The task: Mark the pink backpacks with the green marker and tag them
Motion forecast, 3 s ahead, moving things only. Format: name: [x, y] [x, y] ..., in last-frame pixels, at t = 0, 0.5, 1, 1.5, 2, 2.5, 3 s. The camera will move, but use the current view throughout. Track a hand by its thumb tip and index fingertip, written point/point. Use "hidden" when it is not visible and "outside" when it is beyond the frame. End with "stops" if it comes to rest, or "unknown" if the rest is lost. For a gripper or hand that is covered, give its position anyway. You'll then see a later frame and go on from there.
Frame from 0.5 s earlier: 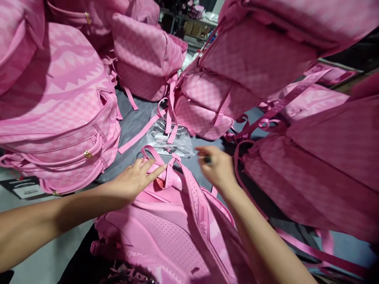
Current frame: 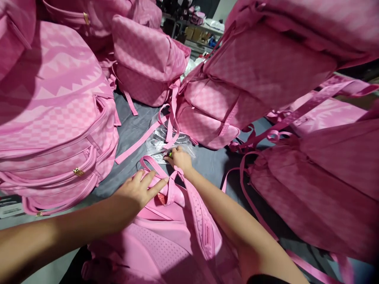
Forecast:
green marker: [170, 155] [176, 159] [217, 280] [170, 234] [154, 227] [159, 231] [159, 228]
pink patterned backpack: [169, 233] [170, 251] outside outside [167, 280] outside outside
black and pink card tag: hidden [172, 158] [173, 224] [155, 222] hidden hidden hidden
left hand: [140, 195]/[166, 179] [131, 199]/[166, 179] [177, 239]/[178, 217] [133, 233]/[141, 226] [125, 221]/[118, 195] stops
right hand: [168, 156]/[174, 153] [179, 162]/[177, 161] [194, 240]/[183, 226] [174, 233]/[166, 228] [157, 224]/[154, 222] [152, 235]/[147, 232] [155, 239]/[150, 239]

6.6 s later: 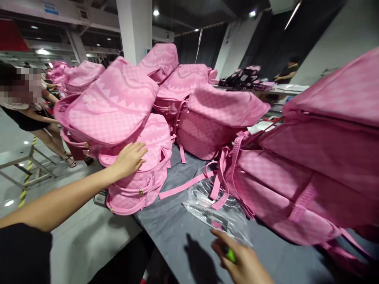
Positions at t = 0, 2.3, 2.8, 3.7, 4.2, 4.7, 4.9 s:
green marker: [229, 253] hidden hidden outside outside outside outside
pink patterned backpack: [110, 106] [182, 184] outside [176, 259] [177, 252] [175, 252] [173, 247]
left hand: [146, 155]/[150, 148] outside outside outside/[187, 283] outside outside/[209, 271] outside

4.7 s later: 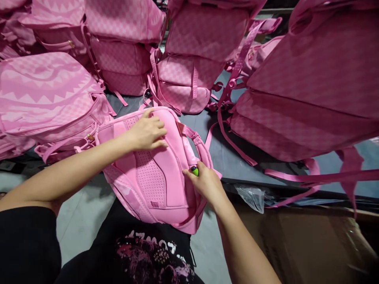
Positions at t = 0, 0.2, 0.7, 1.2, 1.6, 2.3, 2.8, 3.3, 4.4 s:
green marker: [195, 171] [196, 174] [204, 157] [194, 151] [193, 150] [194, 146] [195, 145] [208, 151] [180, 180]
pink patterned backpack: [154, 167] [151, 164] [145, 155] [142, 151] [141, 151] [139, 150] [143, 149] [142, 148] [163, 191]
left hand: [168, 147]/[161, 140] [176, 161]/[171, 157] [175, 152]/[171, 153] [174, 151]/[172, 152] [173, 150]/[171, 152] [171, 151]/[172, 153] [171, 150]/[173, 152] [175, 153]/[169, 148] [147, 165]/[139, 162]
right hand: [184, 170]/[191, 170] [185, 170]/[192, 172] [208, 148]/[193, 152] [181, 148]/[184, 150] [181, 148]/[183, 150] [180, 145]/[181, 149] [178, 145]/[181, 148] [192, 148]/[197, 148] [175, 181]/[173, 172]

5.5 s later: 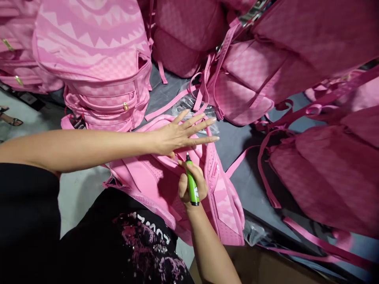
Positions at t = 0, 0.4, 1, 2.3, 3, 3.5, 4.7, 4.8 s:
green marker: [192, 182] [202, 165] [196, 160] [188, 157] [185, 157] [175, 155] [169, 154] [168, 153]
pink patterned backpack: [175, 181] [175, 179] [176, 172] [174, 172] [178, 177] [186, 186] [189, 183] [188, 180]
left hand: [179, 153]/[215, 138] [180, 147]/[209, 129] [181, 141]/[207, 127] [181, 139]/[205, 128] [172, 142]/[201, 120] [158, 142]/[186, 119] [153, 135]/[177, 111] [153, 135]/[177, 111]
right hand: [183, 174]/[189, 164] [194, 160]/[193, 154] [188, 159]/[183, 153] [179, 152]/[178, 148] [178, 153]/[177, 148] [169, 151]/[168, 144] [163, 150]/[162, 144] [162, 149]/[160, 143]

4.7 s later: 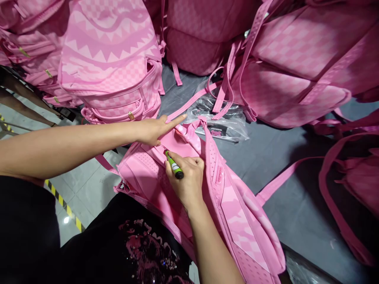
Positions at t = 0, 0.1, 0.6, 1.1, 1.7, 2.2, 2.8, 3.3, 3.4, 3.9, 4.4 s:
green marker: [174, 165] [173, 163] [168, 156] [170, 158] [169, 157] [168, 154] [168, 156] [239, 132] [221, 134] [219, 124] [229, 122]
pink patterned backpack: [198, 201] [197, 198] [190, 193] [188, 195] [188, 192] [188, 189] [189, 193] [183, 192] [183, 187] [182, 179] [183, 187]
left hand: [159, 142]/[185, 115] [159, 142]/[185, 115] [157, 142]/[185, 115] [156, 141]/[184, 118] [158, 141]/[183, 119] [158, 140]/[183, 118] [157, 141]/[182, 119] [158, 136]/[182, 118] [157, 135]/[182, 119] [156, 135]/[182, 120] [158, 137]/[182, 119]
right hand: [168, 160]/[166, 153] [165, 159]/[164, 152] [160, 154]/[160, 147] [162, 152]/[163, 147] [161, 152]/[161, 146] [161, 152]/[159, 146] [161, 152]/[159, 146] [237, 139]/[229, 136] [225, 135]/[219, 132] [214, 133]/[221, 125] [223, 125]/[220, 125]

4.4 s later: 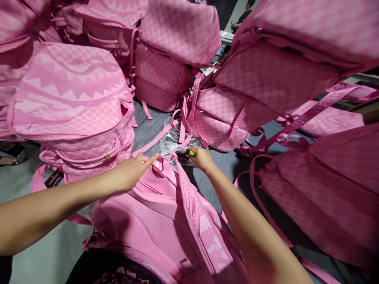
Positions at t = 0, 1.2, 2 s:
green marker: [191, 153] [141, 189] [136, 175]
pink patterned backpack: [166, 227] [151, 236] [148, 219]
left hand: [135, 174]/[156, 155] [124, 194]/[126, 170] [126, 193]/[126, 171]
right hand: [187, 155]/[185, 155] [144, 191]/[142, 193] [134, 180]/[132, 178]

